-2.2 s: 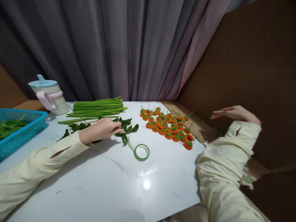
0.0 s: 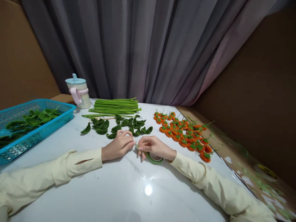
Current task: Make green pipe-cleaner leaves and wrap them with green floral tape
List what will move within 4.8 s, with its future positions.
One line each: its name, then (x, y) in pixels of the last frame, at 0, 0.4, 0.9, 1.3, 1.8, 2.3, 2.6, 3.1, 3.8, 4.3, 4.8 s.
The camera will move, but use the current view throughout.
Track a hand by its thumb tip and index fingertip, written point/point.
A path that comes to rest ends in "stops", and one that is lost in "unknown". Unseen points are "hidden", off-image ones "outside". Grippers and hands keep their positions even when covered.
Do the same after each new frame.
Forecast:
green pipe-cleaner leaf: (111, 136) (111, 136) (113, 135) (114, 132) (128, 138) (127, 145) (130, 148) (130, 147) (130, 148) (131, 148) (132, 149)
left hand: (134, 142)/(132, 148) (135, 140)/(131, 147) (114, 137)/(117, 132) (119, 134)/(117, 133) (126, 139)/(128, 129) (129, 151)/(130, 147) (129, 149)/(131, 149) (128, 149)/(132, 148) (126, 149)/(132, 147) (125, 150)/(133, 148) (125, 151)/(133, 149)
right hand: (138, 148)/(141, 149) (137, 154)/(137, 152) (134, 152)/(137, 154) (134, 150)/(134, 151) (134, 151)/(132, 150) (134, 151)/(134, 152) (134, 148)/(134, 150) (136, 146)/(137, 144) (135, 147)/(136, 147) (135, 148)/(136, 147) (135, 149)/(134, 143)

